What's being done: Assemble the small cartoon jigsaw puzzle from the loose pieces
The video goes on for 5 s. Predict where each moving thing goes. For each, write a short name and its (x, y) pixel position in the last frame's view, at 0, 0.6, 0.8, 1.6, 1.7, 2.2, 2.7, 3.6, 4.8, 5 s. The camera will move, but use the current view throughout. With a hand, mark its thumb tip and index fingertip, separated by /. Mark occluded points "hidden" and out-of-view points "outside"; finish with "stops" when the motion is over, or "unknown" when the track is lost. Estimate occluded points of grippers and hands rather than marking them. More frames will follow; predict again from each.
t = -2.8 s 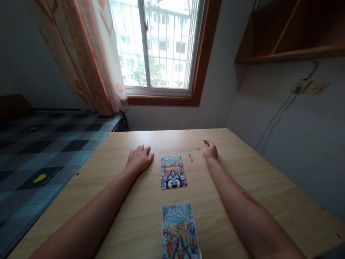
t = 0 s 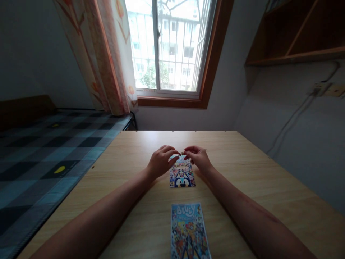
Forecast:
tiny jigsaw piece: (183, 153) (181, 157) (182, 156) (179, 165) (179, 165) (179, 166) (179, 166) hidden hidden hidden
left hand: (179, 156)/(178, 154) (177, 157)/(176, 158) (177, 159)/(176, 160) (174, 166)/(174, 168) (174, 167)/(174, 168) (174, 167)/(173, 169) (176, 163)/(176, 154) (173, 158)/(174, 153) (173, 158)/(171, 150) (172, 156)/(170, 149)
right hand: (183, 152)/(185, 151) (181, 157)/(182, 155) (184, 157)/(182, 156) (183, 165)/(180, 167) (182, 165)/(180, 167) (183, 165)/(180, 166) (184, 165)/(180, 167) (185, 162)/(179, 164) (212, 149)/(208, 144) (210, 151)/(207, 146)

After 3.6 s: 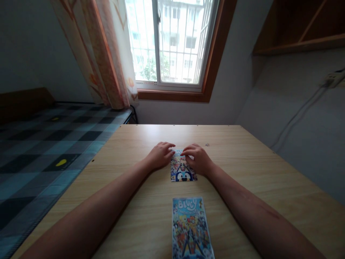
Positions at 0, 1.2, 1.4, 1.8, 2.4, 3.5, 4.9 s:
tiny jigsaw piece: (207, 145) (207, 145) (207, 145) (208, 145) (206, 146) (179, 146) (179, 147)
left hand: (173, 152)/(175, 147) (174, 152)/(172, 144) (173, 150)/(171, 143) (172, 149)/(170, 143) (172, 149)/(171, 142) (178, 152)/(177, 150) (179, 154)/(180, 153)
right hand: (186, 156)/(180, 158) (214, 144)/(210, 138) (212, 145)/(208, 140) (208, 146)/(206, 143) (207, 145)/(208, 145) (181, 149)/(183, 151) (180, 152)/(181, 147)

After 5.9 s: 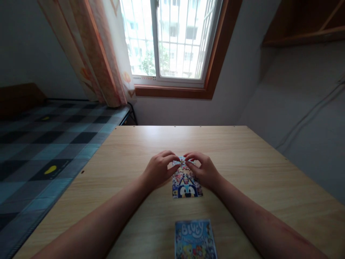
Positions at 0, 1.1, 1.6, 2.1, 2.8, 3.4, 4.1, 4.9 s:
tiny jigsaw piece: (183, 162) (184, 171) hidden hidden hidden hidden hidden hidden
left hand: (180, 165)/(180, 163) (178, 169)/(179, 159) (178, 168)/(180, 160) (178, 165)/(183, 160) (169, 149)/(167, 148) (168, 151)/(164, 147) (168, 154)/(164, 148) (167, 154)/(165, 150)
right hand: (186, 163)/(184, 162) (187, 172)/(184, 174) (194, 163)/(188, 163) (217, 149)/(213, 144) (210, 151)/(205, 147) (206, 160)/(212, 161) (208, 163)/(206, 162) (209, 167)/(208, 164)

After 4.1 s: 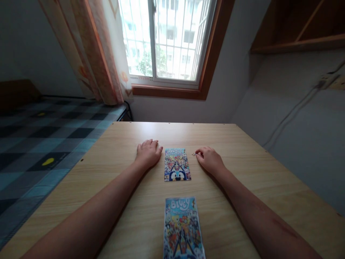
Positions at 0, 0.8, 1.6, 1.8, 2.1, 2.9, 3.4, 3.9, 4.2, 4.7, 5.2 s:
tiny jigsaw piece: (194, 155) (196, 156) (196, 161) (192, 161) (187, 156) (186, 157) (182, 158) stops
left hand: (161, 146)/(158, 142) (161, 147)/(159, 144) (163, 147)/(161, 144) (165, 146)/(166, 142) (184, 161)/(185, 156) (180, 160)/(180, 160) (178, 159)/(180, 160) (177, 159)/(180, 160) (172, 159)/(180, 160) (174, 160)/(180, 162) (175, 161)/(180, 162)
right hand: (198, 155)/(196, 155) (198, 158)/(197, 156) (199, 163)/(197, 163) (195, 162)/(193, 161) (189, 158)/(188, 156) (191, 160)/(185, 160) (189, 161)/(183, 159) (187, 163)/(181, 160) stops

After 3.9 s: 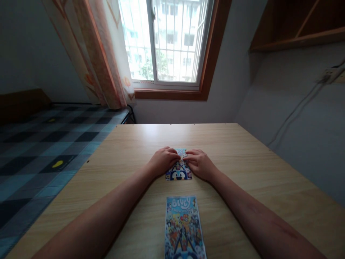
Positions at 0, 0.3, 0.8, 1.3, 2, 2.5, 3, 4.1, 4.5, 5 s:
small cartoon jigsaw puzzle: (179, 165) (179, 165) (179, 165) (179, 165) (182, 159) (185, 158) (188, 155) (242, 142) (240, 136) (240, 136)
left hand: (178, 159)/(181, 160) (174, 159)/(181, 160) (175, 160)/(181, 162) (176, 161)/(182, 162) (173, 153)/(173, 147) (163, 148)/(163, 143) stops
right hand: (188, 163)/(182, 160) (188, 162)/(183, 161) (188, 163)/(182, 163) (189, 163)/(183, 162) (191, 160)/(186, 157) (189, 159)/(185, 154) (184, 162)/(182, 155) (244, 146)/(243, 144) (242, 141)/(241, 139) (236, 143)/(240, 134)

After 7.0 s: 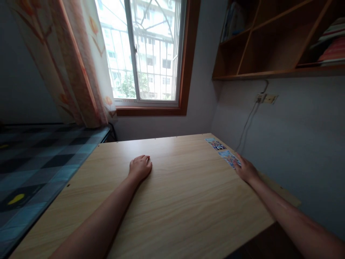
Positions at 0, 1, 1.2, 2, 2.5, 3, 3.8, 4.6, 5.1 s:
right hand: (235, 161)/(236, 153) (232, 170)/(236, 164) (232, 169)/(236, 164) (232, 168)/(236, 163) (233, 168)/(236, 163) (233, 169)/(236, 163) (235, 165)/(240, 158) (237, 163)/(242, 156) (237, 164)/(242, 156)

